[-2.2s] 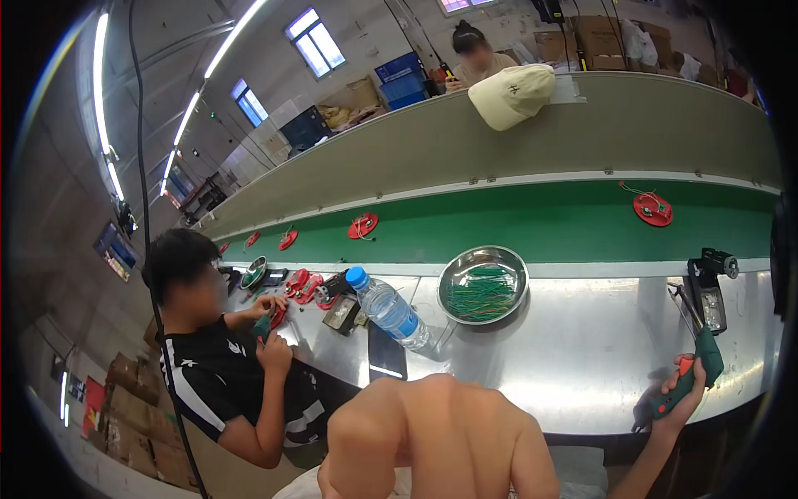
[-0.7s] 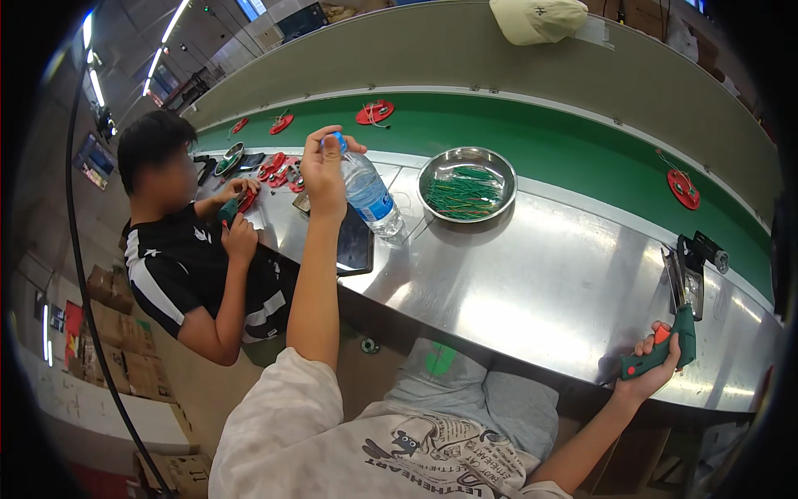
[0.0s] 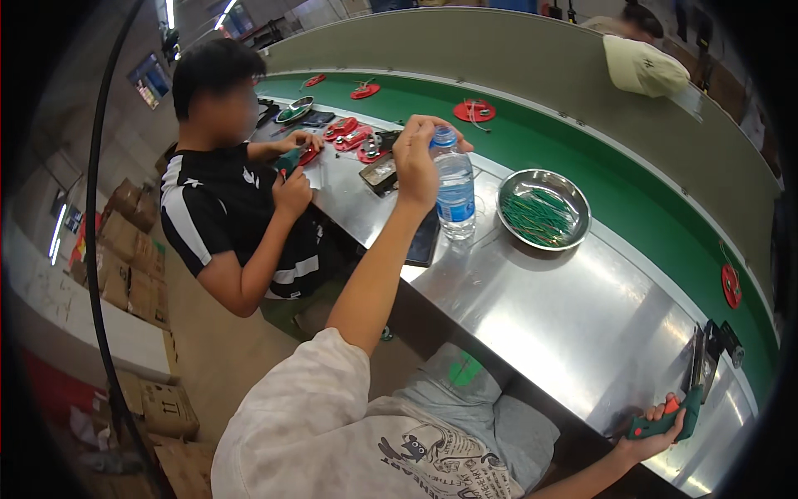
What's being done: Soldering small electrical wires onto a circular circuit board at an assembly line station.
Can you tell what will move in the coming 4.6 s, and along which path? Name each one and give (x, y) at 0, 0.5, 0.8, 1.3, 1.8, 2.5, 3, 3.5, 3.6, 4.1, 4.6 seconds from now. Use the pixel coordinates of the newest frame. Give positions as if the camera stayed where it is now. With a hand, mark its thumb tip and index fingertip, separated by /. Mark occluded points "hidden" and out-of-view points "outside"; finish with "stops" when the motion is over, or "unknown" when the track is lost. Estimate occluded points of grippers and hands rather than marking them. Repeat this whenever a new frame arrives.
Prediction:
clear water bottle with blue label: (454, 190) (459, 190) (462, 177) (534, 355) (658, 377) (700, 197) (556, 246) (464, 226) (465, 221) (461, 220) (455, 217)
blue bottle cap: (443, 135) (452, 172) (463, 223) (489, 467) outside outside hidden hidden hidden (427, 162) hidden
left hand: (426, 122)/(446, 126) (474, 137)/(465, 135) (492, 164)/(471, 158) outside/(606, 493) unknown

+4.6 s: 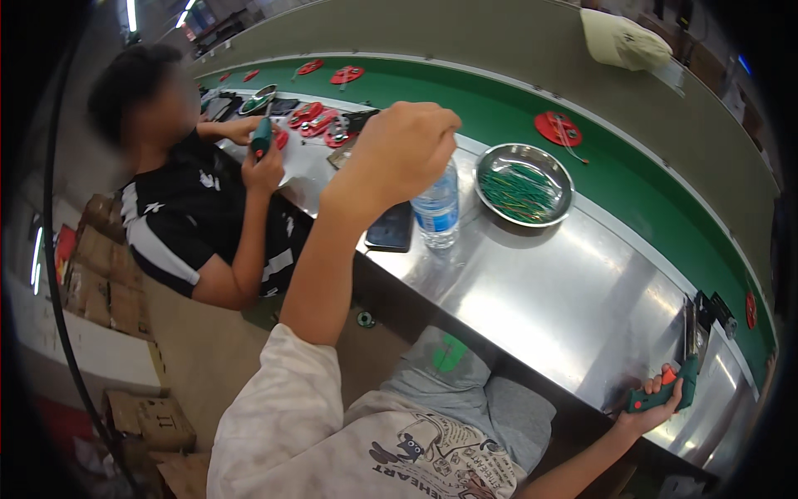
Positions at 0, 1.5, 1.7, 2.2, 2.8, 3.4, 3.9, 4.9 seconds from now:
green soldering gun: (685, 382) (684, 386) (683, 383) (683, 383) (683, 382) (681, 383) (682, 380) (667, 391)
left hand: (445, 129)/(449, 126) (448, 128)/(472, 102) (435, 129)/(434, 78) (405, 126)/(397, 93) (432, 135)/(408, 128) (431, 136)/(425, 131) (420, 134)/(428, 126) (635, 205)/(638, 165)

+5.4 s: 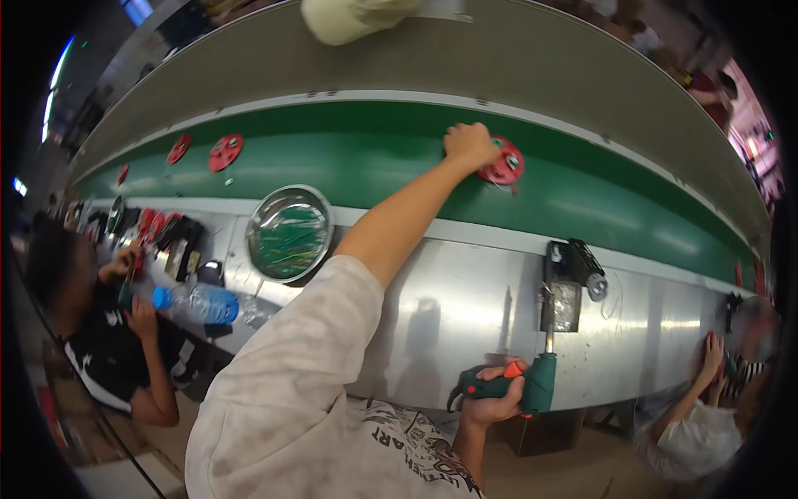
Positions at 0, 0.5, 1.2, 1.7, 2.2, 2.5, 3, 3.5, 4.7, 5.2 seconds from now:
green soldering gun: (539, 383) (538, 362) (540, 363) (512, 341) (517, 339) (516, 338) (518, 338) (518, 340) (451, 384) (453, 387)
red disc with circuit board: (501, 162) (391, 294) (378, 301) (358, 302) stops
left hand: (497, 153)/(471, 139) (381, 273)/(394, 254) (376, 301)/(377, 296) (305, 239)/(308, 235) (301, 224)/(302, 222) (314, 226)/(316, 222) (318, 231)/(321, 225) (322, 229)/(324, 224) (363, 306)/(359, 303) (363, 305)/(361, 303)
right hand: (520, 377)/(514, 359) (524, 359)/(515, 344) (527, 361)/(519, 348) (496, 345)/(493, 328) (501, 343)/(493, 330) (502, 342)/(493, 331) (502, 343)/(493, 330) (504, 345)/(494, 331) (423, 391)/(428, 375) (426, 393)/(434, 370)

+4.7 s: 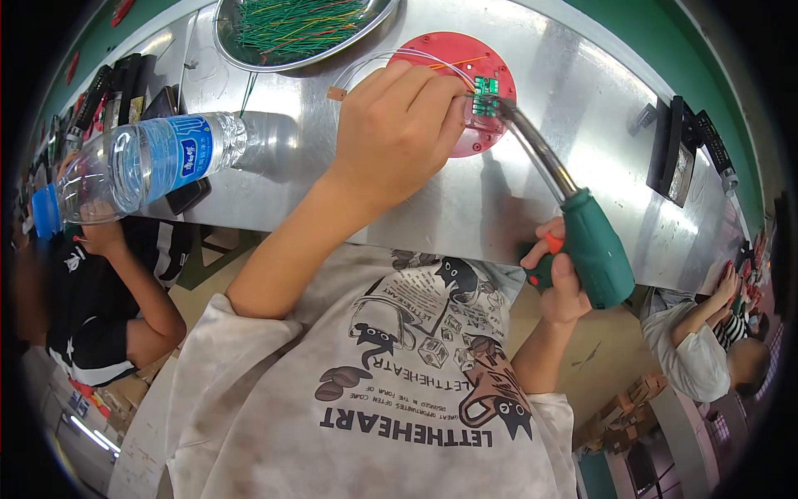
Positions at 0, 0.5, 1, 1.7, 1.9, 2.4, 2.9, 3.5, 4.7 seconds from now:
green soldering gun: (595, 249) (602, 257) (591, 255) (598, 248) (614, 261) (646, 234) (644, 245) (641, 265) (652, 256)
red disc with circuit board: (456, 91) (459, 91) (461, 91) (462, 89) (462, 92) (472, 88) (510, 100) hidden (733, 95)
red disc with circuit board: outside outside outside outside outside outside outside outside (509, 103)
left hand: (459, 102)/(457, 97) (460, 101)/(459, 96) (453, 111)/(463, 100) (455, 109)/(468, 98) (449, 111)/(462, 99) (451, 108)/(467, 96) (447, 121)/(471, 87) unknown
right hand: (556, 256)/(550, 225) (569, 264)/(562, 220) (554, 263)/(552, 221) (562, 256)/(558, 221) (583, 265)/(577, 223) (636, 238)/(616, 205) (635, 246)/(618, 215) (636, 258)/(629, 232) (649, 250)/(633, 220)

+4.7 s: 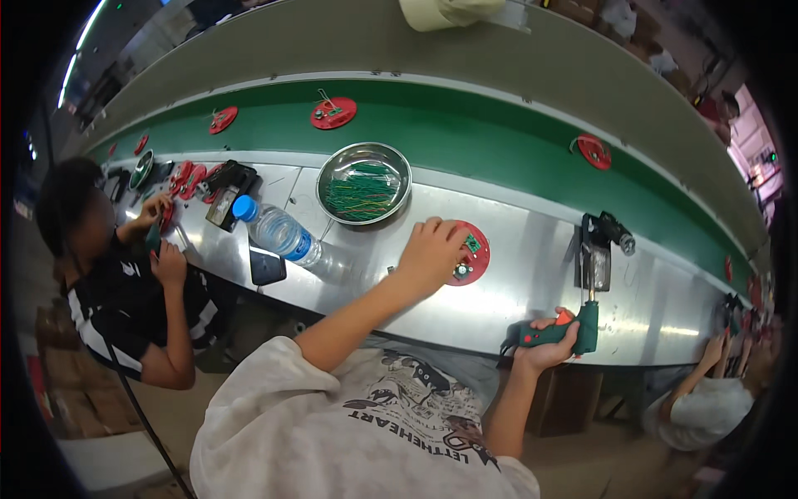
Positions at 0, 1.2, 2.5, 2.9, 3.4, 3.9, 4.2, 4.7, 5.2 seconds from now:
green soldering gun: (585, 328) (582, 317) (556, 332) (528, 351) (529, 349) (556, 346) (537, 347) (529, 350) (539, 345)
red disc with circuit board: (463, 253) (434, 286) (430, 276) (429, 283) stops
left hand: (462, 253)/(464, 234) (428, 277)/(439, 264) (418, 235)/(419, 227) (427, 296)/(430, 289) stops
right hand: (580, 324)/(561, 309) (574, 314)/(558, 303) (538, 339)/(531, 319) (502, 362)/(507, 340) (502, 363)/(507, 341) (533, 357)/(528, 341) (514, 357)/(514, 338) (502, 361)/(507, 341) (516, 357)/(514, 347)

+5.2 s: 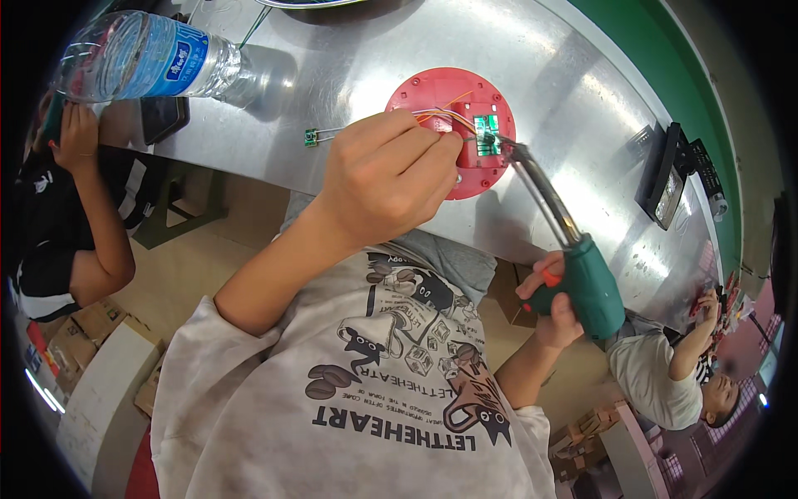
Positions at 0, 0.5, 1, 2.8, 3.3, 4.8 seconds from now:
green soldering gun: (591, 288) (639, 251) (643, 253) (604, 291) (635, 259) (620, 304)
red disc with circuit board: (451, 132) (464, 128) (475, 130) (469, 130) (506, 129) hidden
red disc with circuit board: outside outside outside outside outside (691, 86)
left hand: (442, 151)/(445, 146) (442, 152)/(448, 143) (448, 146)/(451, 141) (448, 153)/(450, 148) (449, 157)/(458, 149) (683, 85)/(684, 71)
right hand: (559, 298)/(551, 265) (627, 259)/(603, 225) (632, 260)/(609, 230) (574, 296)/(567, 258) (626, 267)/(611, 235) (610, 299)/(609, 265)

